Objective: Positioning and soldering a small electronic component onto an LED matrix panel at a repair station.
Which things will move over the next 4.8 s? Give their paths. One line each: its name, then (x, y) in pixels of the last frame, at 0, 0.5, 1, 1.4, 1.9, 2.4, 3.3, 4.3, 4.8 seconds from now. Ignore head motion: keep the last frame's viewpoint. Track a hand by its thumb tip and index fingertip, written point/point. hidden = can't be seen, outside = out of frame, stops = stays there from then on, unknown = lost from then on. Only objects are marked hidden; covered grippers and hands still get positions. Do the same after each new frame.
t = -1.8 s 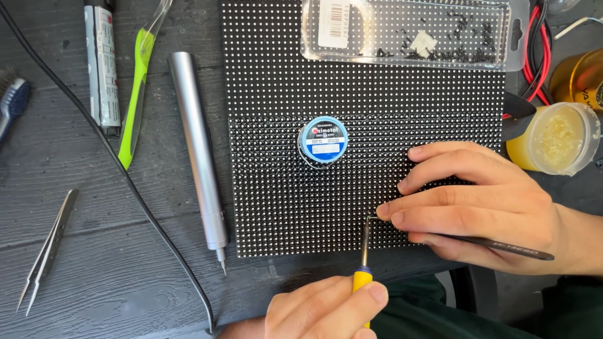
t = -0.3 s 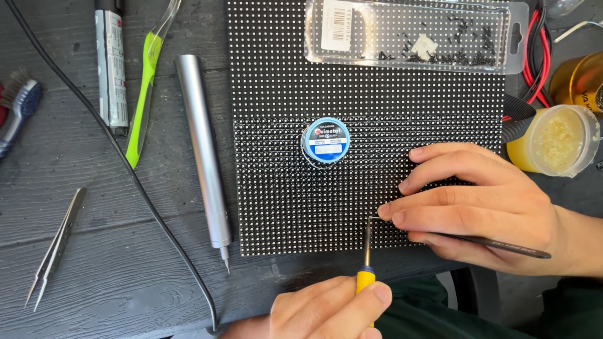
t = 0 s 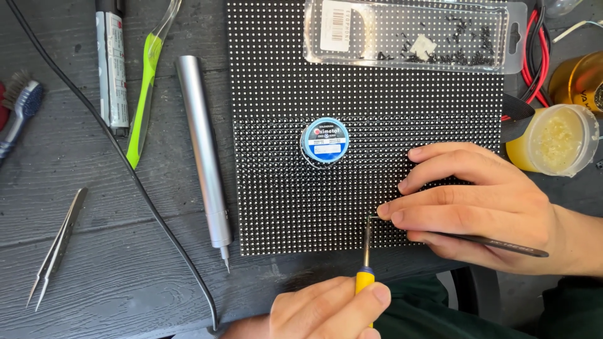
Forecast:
soldering iron with yellow and blue handle: (364, 285) (365, 285) (364, 285) (349, 297) (346, 293) (346, 290) (342, 311) outside outside
black tweezers: (464, 235) (464, 237) (463, 237) (462, 236) (460, 236) (460, 236) (491, 251) outside outside
left hand: (370, 321)/(377, 291) (370, 331)/(377, 288) (369, 327)/(376, 288) (351, 319)/(362, 303) (347, 314)/(356, 298) (341, 336)/(358, 297) outside outside outside
right hand: (420, 235)/(397, 218) (419, 235)/(397, 218) (418, 236)/(397, 220) (419, 235)/(395, 218) (417, 235)/(396, 218) (419, 236)/(397, 218) (447, 258)/(423, 236) outside outside

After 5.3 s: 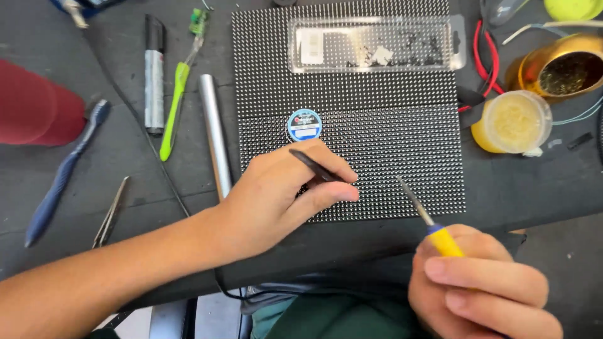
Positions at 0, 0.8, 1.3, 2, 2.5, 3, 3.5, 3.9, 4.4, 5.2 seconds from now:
soldering iron with yellow and blue handle: (450, 250) (390, 236) (390, 227) (383, 224) (382, 227) (382, 228) (382, 229) (381, 231) (381, 233) (379, 241)
black tweezers: (323, 172) (332, 176) (334, 177) (334, 180) (336, 180) stops
left hand: (354, 196)/(354, 182) (349, 182)/(344, 171) (348, 179)/(343, 171) (337, 176)/(343, 177) (337, 177)/(343, 175) (335, 175)/(345, 176) (340, 177)/(346, 177) stops
right hand: outside/(472, 302) (382, 259)/(377, 252) (385, 244)/(380, 253) (378, 237)/(374, 253) (379, 239)/(375, 255) (378, 240)/(375, 256) (380, 239)/(377, 259) (379, 242)/(380, 260) (378, 245)/(380, 260) (373, 252)/(377, 265)

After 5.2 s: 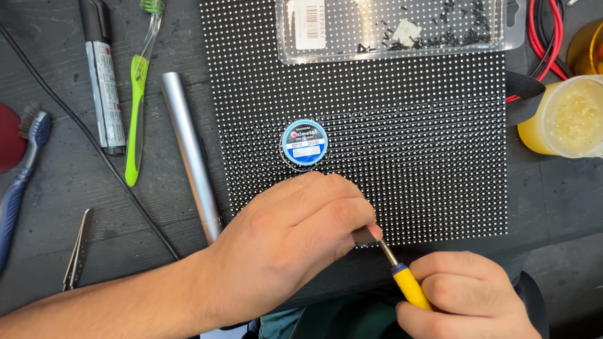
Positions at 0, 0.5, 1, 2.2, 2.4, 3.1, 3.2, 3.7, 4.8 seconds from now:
soldering iron with yellow and blue handle: (412, 289) (411, 290) (411, 290) (442, 298) (444, 298) (445, 299) (445, 300) (444, 302) (477, 296)
black tweezers: (363, 234) (363, 235) (363, 234) (365, 234) (365, 233) (364, 235) (361, 232) (338, 205) (326, 205)
left hand: (368, 231)/(371, 226) (364, 225)/(370, 227) (362, 226)/(371, 228) (360, 224)/(374, 228) (361, 224)/(375, 228) (371, 232)/(370, 232) (374, 234)/(369, 231) (361, 230)/(357, 216) (356, 221)/(362, 202)
right hand: (407, 312)/(409, 317) (404, 306)/(409, 316) (402, 304)/(408, 314) (416, 312)/(423, 323) (417, 312)/(426, 323) (423, 319)/(427, 323) (424, 322)/(428, 325) (427, 327)/(424, 325) outside

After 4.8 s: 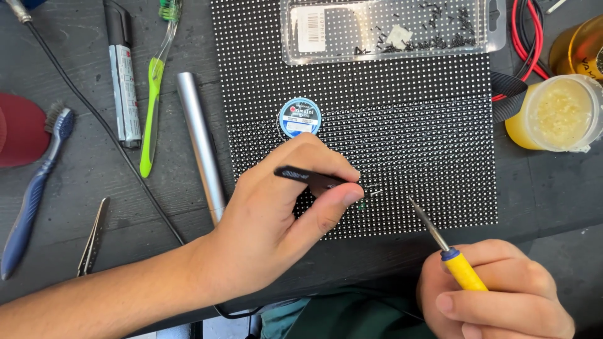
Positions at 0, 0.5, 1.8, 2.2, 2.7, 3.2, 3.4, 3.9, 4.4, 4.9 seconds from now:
soldering iron with yellow and blue handle: (465, 274) (455, 266) (415, 265) (418, 264) (417, 263) (415, 265) (420, 268) (465, 276) stops
black tweezers: (324, 181) (319, 174) (326, 186) (331, 187) (331, 185) (330, 186) (331, 189) (338, 182) (348, 175) (342, 174)
right hand: (468, 318)/(456, 318) (425, 290)/(461, 320) (407, 290)/(441, 322) (412, 294)/(441, 318) (417, 298)/(440, 318) (412, 294)/(445, 321) (420, 298)/(451, 323) (430, 287)/(448, 306) stops

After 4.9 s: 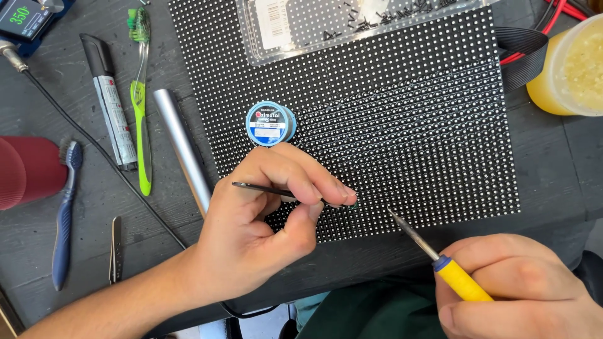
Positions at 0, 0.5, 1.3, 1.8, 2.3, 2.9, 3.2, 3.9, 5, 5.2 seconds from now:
right hand: (426, 301)/(443, 318) (426, 300)/(440, 317) (426, 304)/(439, 319) (432, 309)/(438, 318) (438, 313)/(437, 320) (434, 310)/(439, 319) (435, 310)/(439, 318) (439, 317)/(438, 320) stops

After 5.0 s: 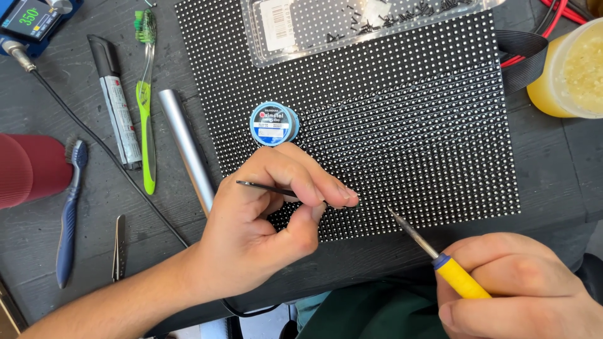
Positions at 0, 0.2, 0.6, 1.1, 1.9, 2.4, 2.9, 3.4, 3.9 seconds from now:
soldering iron with yellow and blue handle: (462, 281) (462, 281) (464, 280) (466, 279) (468, 285) outside hidden hidden hidden
black tweezers: (292, 193) (293, 194) (281, 184) (309, 168) (332, 162) (329, 144) stops
left hand: (318, 204)/(311, 202) (318, 206)/(311, 203) (303, 189)/(292, 171) (310, 191)/(312, 128) (307, 191)/(321, 172) (375, 225)/(387, 207) outside unknown
right hand: (440, 314)/(439, 316) (441, 314)/(440, 318) (436, 307)/(443, 317) (448, 321)/(446, 319) (440, 310)/outside unknown

